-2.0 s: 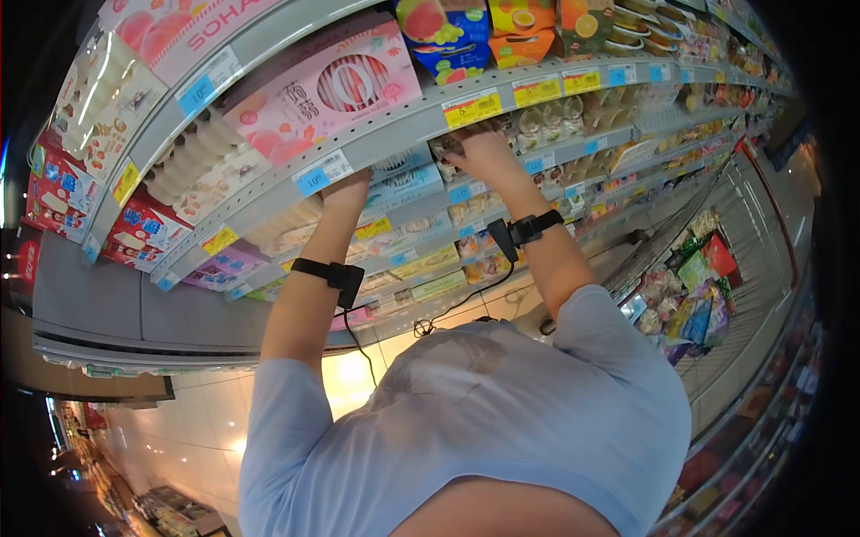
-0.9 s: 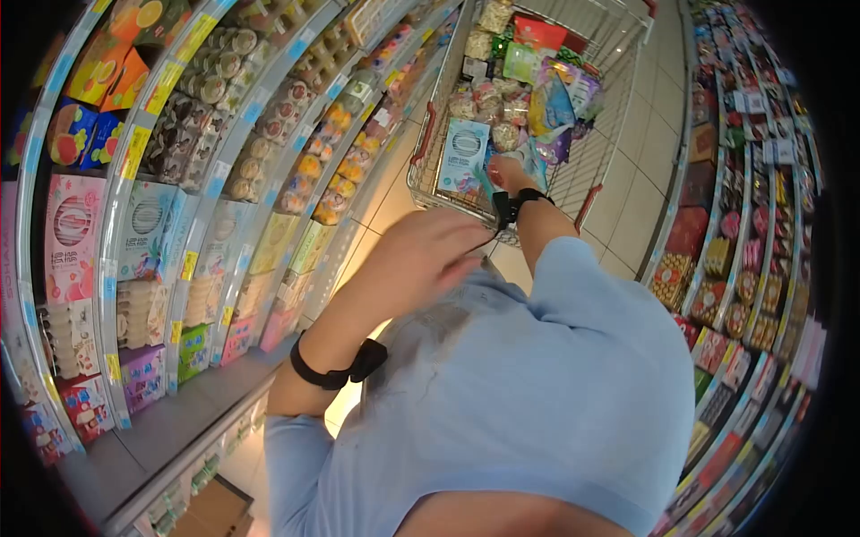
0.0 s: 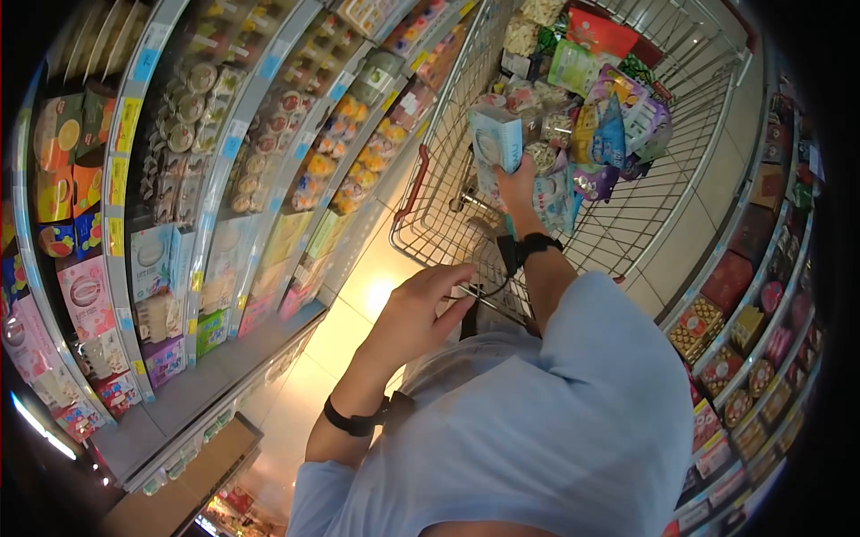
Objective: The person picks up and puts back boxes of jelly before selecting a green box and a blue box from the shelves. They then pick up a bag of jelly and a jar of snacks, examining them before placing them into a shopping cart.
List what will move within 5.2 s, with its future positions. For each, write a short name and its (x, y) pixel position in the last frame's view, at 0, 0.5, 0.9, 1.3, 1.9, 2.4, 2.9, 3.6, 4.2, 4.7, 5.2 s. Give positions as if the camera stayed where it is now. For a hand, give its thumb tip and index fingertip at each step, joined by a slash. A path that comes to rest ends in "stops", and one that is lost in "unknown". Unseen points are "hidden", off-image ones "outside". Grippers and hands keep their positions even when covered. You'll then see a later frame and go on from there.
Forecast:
light blue jelly box: (497, 140) (535, 189) (311, 356) (292, 441) (272, 438) (250, 406) (162, 318) (158, 267) (165, 260) (162, 284) (162, 284)
wire shopping cart with red trim: (571, 141) (571, 141) (571, 141) (571, 141) (571, 141) (571, 141) (571, 141) (571, 141) (571, 141) (571, 141) (558, 158)
left hand: (470, 303)/(473, 270) (405, 294)/(366, 240) (288, 403)/(218, 366) (275, 471)/(211, 440) (247, 437)/(244, 410) (224, 427)/(203, 400) (167, 344)/(144, 330) (155, 286)/(136, 278) (162, 284)/(143, 269) (347, 379)/(342, 370) (410, 394)/(414, 380)
right hand: (495, 168)/(513, 157) (494, 237)/(526, 183) (368, 339)/(349, 285) (379, 408)/(368, 356) (346, 466)/(323, 445) (289, 398)/(274, 368) (186, 313)/(175, 283) (157, 258)/(154, 233) (197, 283)/(198, 271) (437, 340)/(452, 329) (496, 335)/(518, 327)

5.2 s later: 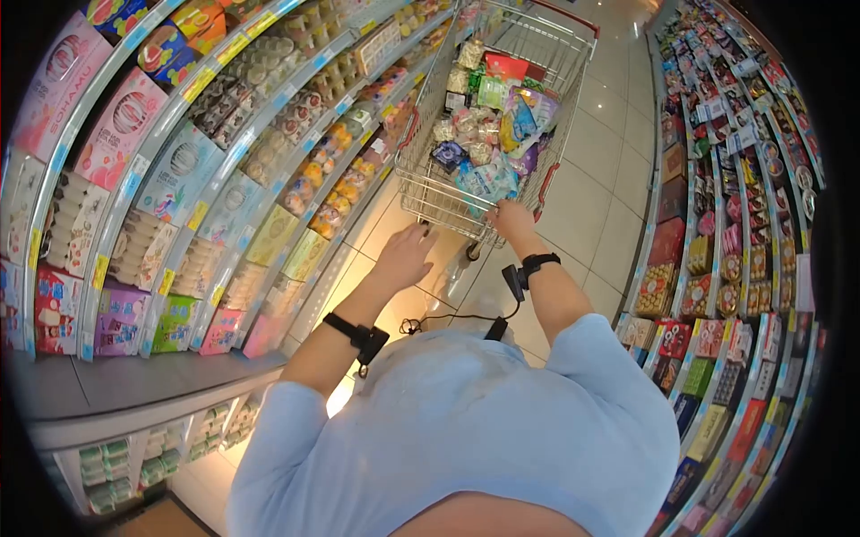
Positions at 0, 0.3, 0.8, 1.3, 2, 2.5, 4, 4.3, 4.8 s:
wire shopping cart with red trim: (493, 124) (497, 124) (514, 120) (529, 127) (562, 111) (591, 99) (608, 60) (605, 54) (607, 49)
teal and white jelly bag: (489, 179) (489, 179) (489, 179) (489, 179) (489, 179) (489, 179) (489, 179) (489, 179) (604, 67)
left hand: (430, 265)/(434, 232) (468, 213)/(456, 206) (534, 238)/(517, 247) (559, 219)/(548, 229) (583, 169)/(569, 173) (594, 143)/(583, 145) (594, 62)/(584, 64) (590, 56)/(583, 57) (610, 48)/(603, 49)
right hand: (487, 215)/(501, 211) (495, 236)/(508, 231) (557, 254)/(555, 257) (579, 235)/(580, 237) (595, 181)/(600, 185) (611, 153)/(613, 159) (615, 86)/(616, 93) (611, 82)/(608, 89) (614, 67)/(615, 77)

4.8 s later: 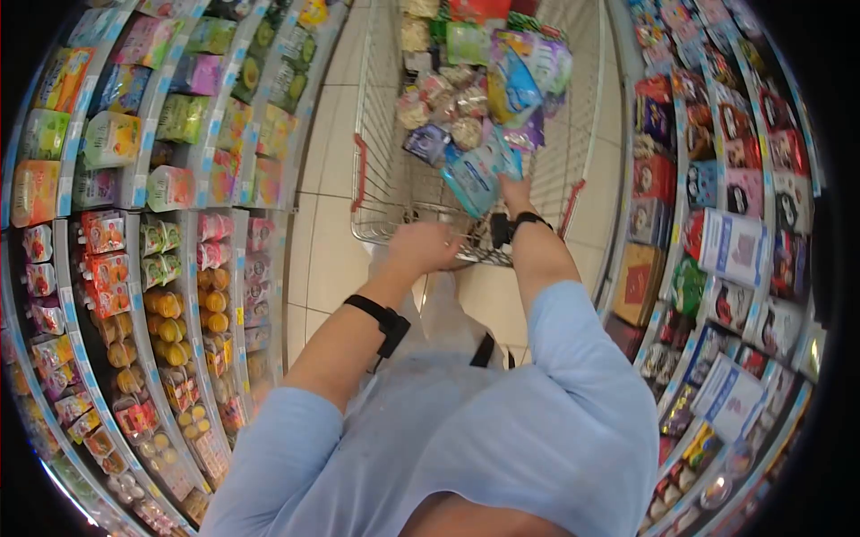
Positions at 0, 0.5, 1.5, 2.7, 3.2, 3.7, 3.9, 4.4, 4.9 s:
wire shopping cart with red trim: (477, 107) (475, 21) outside stops
teal and white jelly bag: (481, 173) (481, 103) outside outside outside outside outside outside outside
left hand: (460, 242)/(443, 241) (466, 131)/(446, 142) outside outside outside outside/(467, 5) outside outside outside
right hand: (505, 173)/(515, 179) (503, 101)/(505, 106) outside outside outside outside outside outside outside

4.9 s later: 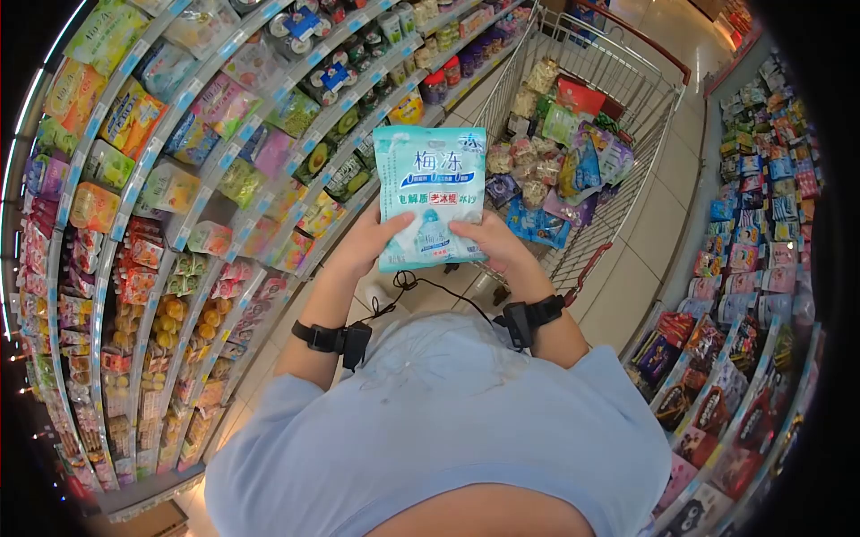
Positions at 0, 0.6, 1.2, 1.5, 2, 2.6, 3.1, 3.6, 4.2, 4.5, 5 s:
teal and white jelly bag: (431, 196) (360, 152) (214, 126) (175, 108) (163, 77) (165, 74) (168, 71) (167, 63) (167, 74) stops
left hand: (413, 217)/(414, 203) (337, 156)/(352, 155) (192, 141)/(198, 135) (147, 126)/(163, 118) (134, 93)/(130, 95) (159, 100)/(140, 95) (164, 103)/(149, 91) (167, 71)/(157, 55) (227, 91)/(213, 71) (307, 136)/(300, 112) (398, 154)/(403, 137)
right hand: (450, 226)/(444, 215) (381, 169)/(385, 164) (236, 133)/(247, 101) (187, 127)/(189, 81) (175, 106)/(162, 66) (176, 92)/(165, 61) (181, 83)/(172, 65) (187, 97)/(176, 75) (289, 116)/(298, 97) (452, 190)/(465, 193) (476, 229)/(488, 238)

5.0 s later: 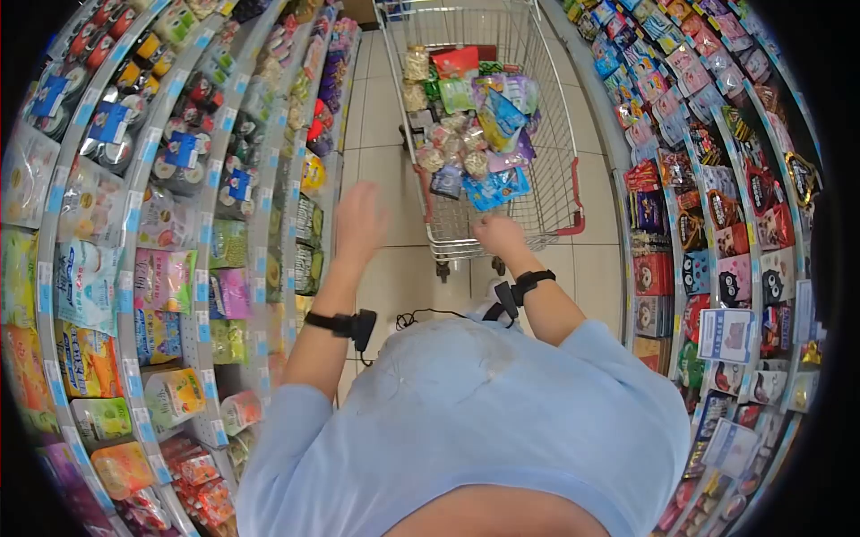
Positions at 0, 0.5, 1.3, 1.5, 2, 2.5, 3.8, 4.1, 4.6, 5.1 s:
wire shopping cart with red trim: (481, 128) (482, 119) (457, 76) (455, 59) (448, 43) (444, 30) (429, 12) (427, 11) (432, 10) (443, 19)
clear snack jar with pink label: (476, 164) (476, 164) (476, 164) (467, 133) (464, 112) (477, 74) (428, 49) (447, 53) (464, 63) (450, 69)
left hand: (384, 209)/(378, 191) (485, 218)/(469, 225) (470, 175)/(461, 188) (472, 169)/(461, 179) (477, 130)/(468, 140) (477, 99)/(469, 109) (418, 26)/(411, 28) (450, 27)/(438, 29) (473, 35)/(457, 39) (456, 39)/(451, 43)
right hand: (477, 226)/(488, 226) (508, 224)/(513, 222) (470, 134)/(479, 127) (464, 135)/(468, 120) (458, 108)/(465, 98) (480, 56)/(476, 65) (460, 45)/(467, 44) (482, 43)/(492, 48) (487, 48)/(500, 53) (495, 71)/(504, 77)

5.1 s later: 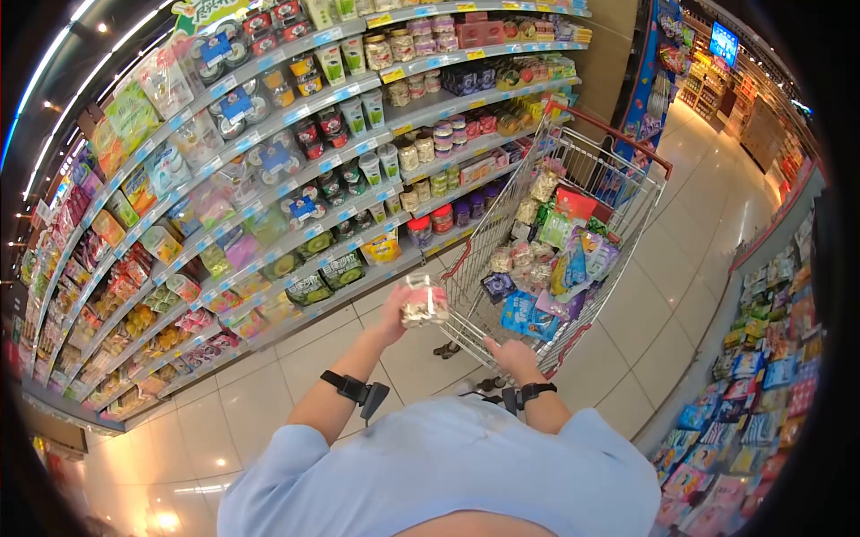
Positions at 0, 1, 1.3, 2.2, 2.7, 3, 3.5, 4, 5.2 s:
wire shopping cart with red trim: (554, 244) (567, 305) (575, 294) (583, 255) (588, 236) (589, 227) (582, 205) (578, 189) (552, 101)
clear snack jar with pink label: (425, 301) (406, 421) (408, 419) (508, 271) (471, 177) (473, 130) (459, 106) (461, 101) (430, 104)
left hand: (409, 285)/(427, 283) (352, 425)/(426, 390) (358, 411)/(423, 388) (487, 248)/(514, 257) (447, 157)/(478, 165) (455, 115)/(479, 121) (444, 94)/(459, 97) (448, 90)/(465, 94) (439, 102)/(424, 92)
right hand: (488, 340)/(508, 352) (551, 398)/(561, 410) (553, 399)/(565, 408) (560, 380)/(570, 385) (565, 355)/(574, 363) (558, 328)/(566, 336) (540, 263)/(548, 281) (539, 233)/(545, 247) (488, 100)/(492, 100)

